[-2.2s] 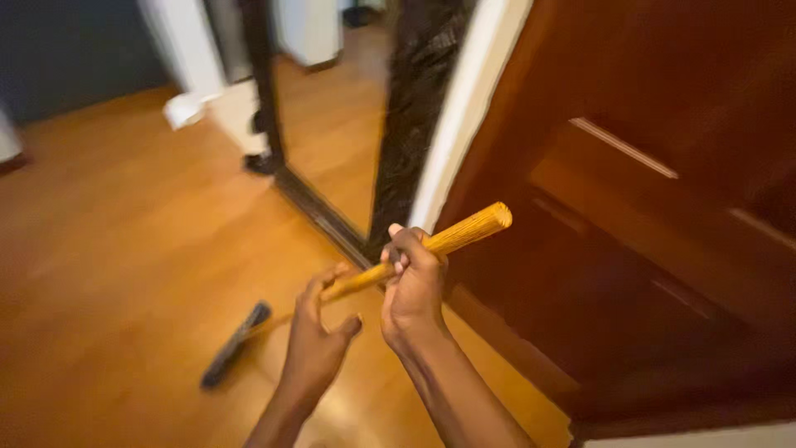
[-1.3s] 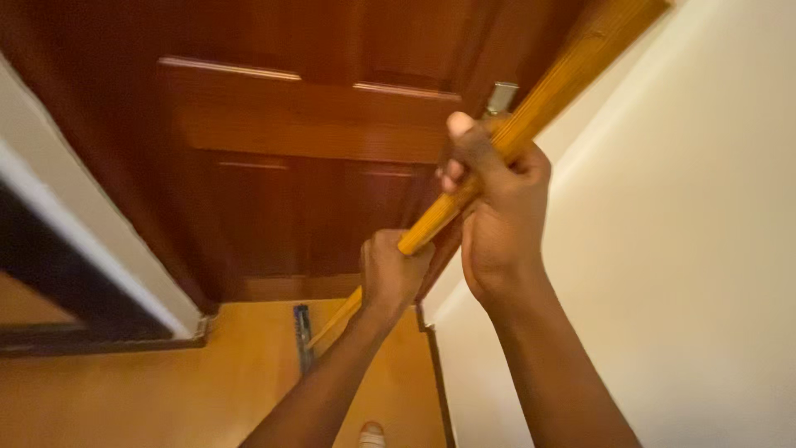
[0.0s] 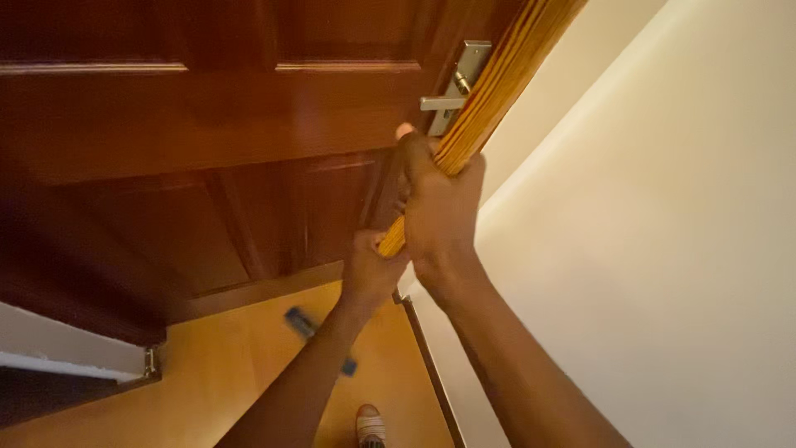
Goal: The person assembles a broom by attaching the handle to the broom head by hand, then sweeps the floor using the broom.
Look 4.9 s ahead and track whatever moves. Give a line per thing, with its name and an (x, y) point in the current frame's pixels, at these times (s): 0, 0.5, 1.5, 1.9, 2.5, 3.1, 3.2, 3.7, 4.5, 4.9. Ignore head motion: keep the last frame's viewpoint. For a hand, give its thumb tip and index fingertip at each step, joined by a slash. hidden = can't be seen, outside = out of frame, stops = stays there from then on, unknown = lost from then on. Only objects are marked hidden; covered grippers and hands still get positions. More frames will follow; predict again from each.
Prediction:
wooden-handled broom with blue head: (389, 245) (379, 218) (344, 207) (309, 215) (276, 228) (196, 232) (193, 225) (159, 257) (313, 269) (350, 302)
left hand: (422, 239)/(412, 256) (408, 218)/(400, 211) (375, 212)/(367, 224) (343, 222)/(341, 230) (319, 237)/(310, 244) (257, 238)/(245, 244) (258, 236)/(240, 241) (222, 266)/(208, 275) (328, 270)/(322, 270) (389, 285)/(386, 285)
right hand: (404, 133)/(419, 180) (381, 113)/(397, 151) (335, 107)/(349, 141) (303, 101)/(310, 126) (256, 114)/(271, 137) (146, 128)/(161, 135) (104, 105)/(135, 144) (80, 158)/(104, 186) (331, 176)/(345, 206) (354, 224)/(366, 260)

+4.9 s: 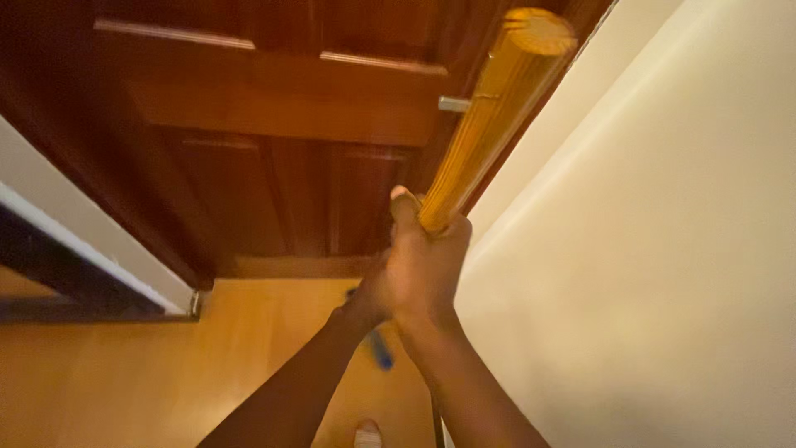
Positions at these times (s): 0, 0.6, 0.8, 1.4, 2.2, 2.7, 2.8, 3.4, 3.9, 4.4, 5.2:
wooden-handled broom with blue head: (383, 276) (413, 260) (365, 273) (315, 280) (258, 301) (317, 285) (316, 281) (263, 297) (282, 285) (266, 289) (296, 295)
left hand: (424, 275)/(421, 276) (428, 270)/(418, 274) (402, 282)/(396, 280) (346, 282)/(336, 285) (292, 307)/(297, 303) (359, 293)/(361, 288) (363, 291)/(359, 279) (299, 299)/(295, 298) (331, 290)/(322, 264) (303, 289)/(294, 284) (319, 299)/(332, 286)
right hand: (401, 192)/(406, 228) (460, 163)/(462, 195) (364, 200)/(366, 235) (344, 186)/(354, 218) (252, 216)/(269, 250) (299, 182)/(311, 219) (276, 197)/(282, 219) (261, 207)/(271, 234) (247, 198)/(261, 221) (267, 195)/(275, 212) (324, 219)/(332, 238)

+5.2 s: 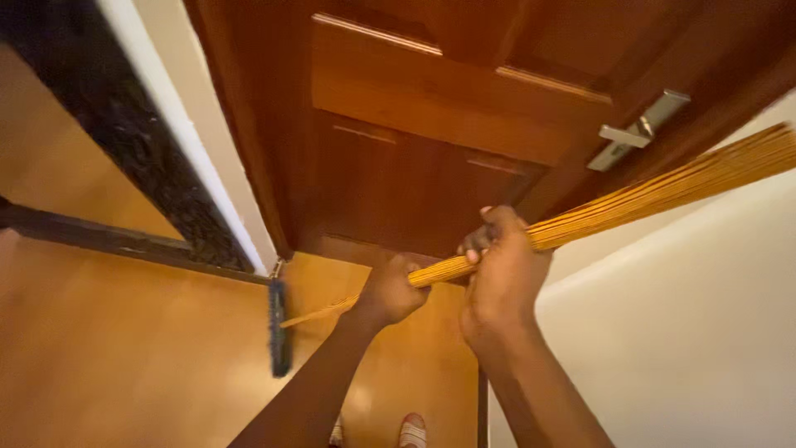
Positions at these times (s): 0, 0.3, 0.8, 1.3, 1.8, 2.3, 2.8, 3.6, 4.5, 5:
wooden-handled broom with blue head: (422, 276) (470, 272) (409, 276) (464, 266) (404, 282) (475, 268) (412, 263) (363, 295) (405, 262) (422, 250)
left hand: (426, 285)/(437, 276) (487, 285)/(478, 279) (414, 285)/(411, 283) (487, 277)/(476, 270) (402, 293)/(396, 293) (495, 286)/(481, 279) (413, 275)/(411, 269) (368, 310)/(366, 299) (415, 278)/(410, 275) (432, 262)/(426, 263)
right hand: (488, 208)/(497, 227) (528, 192)/(539, 207) (459, 208)/(470, 236) (503, 188)/(504, 216) (475, 225)/(480, 240) (525, 181)/(530, 202) (485, 188)/(487, 219) (431, 239)/(437, 258) (447, 178)/(464, 204) (486, 151)/(492, 180)

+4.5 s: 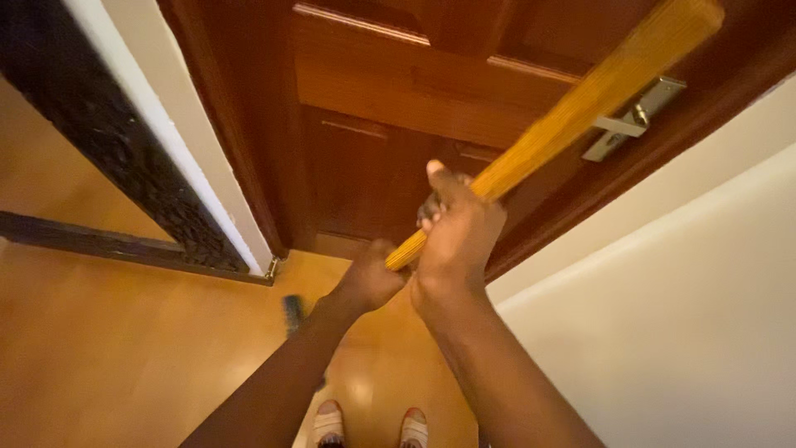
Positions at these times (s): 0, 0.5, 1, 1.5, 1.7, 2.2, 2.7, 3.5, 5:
wooden-handled broom with blue head: (397, 259) (414, 246) (398, 257) (379, 236) (386, 231) (358, 215) (387, 232) (461, 315) (514, 351)
left hand: (409, 275)/(405, 272) (426, 258)/(420, 259) (410, 265)/(403, 256) (405, 262)/(390, 255) (419, 251)/(403, 251) (381, 227)/(370, 233) (398, 244)/(390, 234) (460, 307)/(460, 300) (506, 341)/(500, 337)
right hand: (436, 172)/(453, 199) (474, 142)/(481, 172) (441, 173)/(453, 198) (437, 139)/(443, 170) (434, 119)/(441, 149) (402, 130)/(403, 155) (435, 152)/(441, 171) (532, 263)/(539, 289) (639, 312)/(636, 320)

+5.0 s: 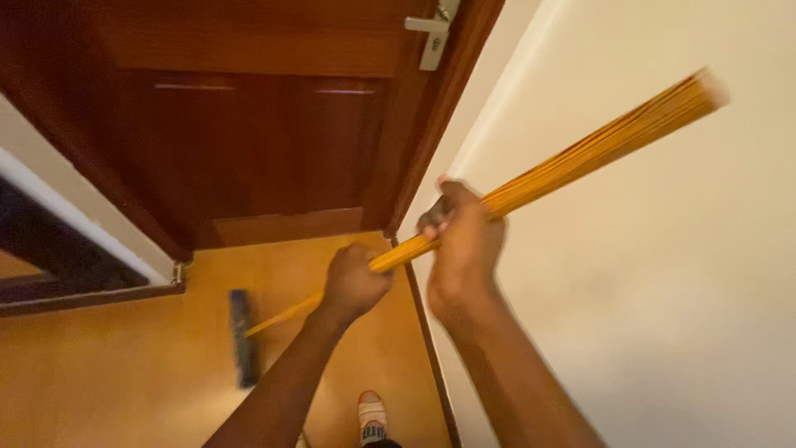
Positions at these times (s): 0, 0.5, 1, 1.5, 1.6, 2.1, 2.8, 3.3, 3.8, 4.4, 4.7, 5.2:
wooden-handled broom with blue head: (382, 263) (330, 267) (296, 279) (259, 300) (237, 308) (300, 295) (286, 274) (315, 280) (254, 291) (253, 286) (205, 307) (369, 267)
left hand: (391, 265)/(386, 265) (360, 277)/(358, 270) (324, 284)/(327, 279) (295, 303)/(295, 294) (280, 305)/(273, 296) (361, 285)/(333, 268) (313, 278)/(324, 268) (355, 295)/(351, 275) (282, 293)/(278, 294) (297, 291)/(294, 284) (237, 312)/(238, 312) (395, 277)/(386, 275)
right hand: (448, 180)/(444, 186) (345, 172)/(352, 202) (316, 186)/(318, 208) (236, 221)/(242, 244) (220, 228)/(228, 248) (271, 201)/(265, 237) (329, 176)/(332, 201) (315, 186)/(316, 215) (290, 207)/(288, 218) (239, 196)/(240, 213) (217, 232)/(226, 252) (390, 183)/(398, 211)

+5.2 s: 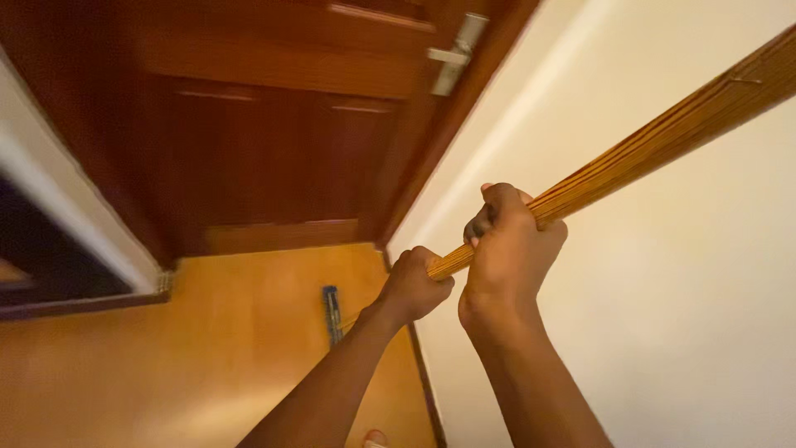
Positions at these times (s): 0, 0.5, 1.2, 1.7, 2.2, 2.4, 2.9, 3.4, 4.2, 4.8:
wooden-handled broom with blue head: (440, 268) (519, 271) (462, 274) (436, 259) (356, 265) (361, 244) (269, 296) (339, 261) (353, 282) (381, 324)
left hand: (448, 279)/(436, 277) (530, 288)/(513, 292) (457, 281)/(448, 287) (448, 273)/(432, 277) (368, 274)/(364, 275) (380, 258)/(375, 259) (290, 298)/(285, 301) (386, 270)/(371, 264) (379, 276)/(367, 282) (385, 318)/(379, 322)
right hand: (491, 189)/(504, 215) (561, 213)/(571, 249) (549, 214)/(554, 228) (477, 182)/(490, 209) (422, 169)/(433, 187) (398, 145)/(400, 165) (310, 214)/(320, 240) (340, 173)/(346, 202) (385, 178)/(403, 214) (435, 244)/(450, 275)

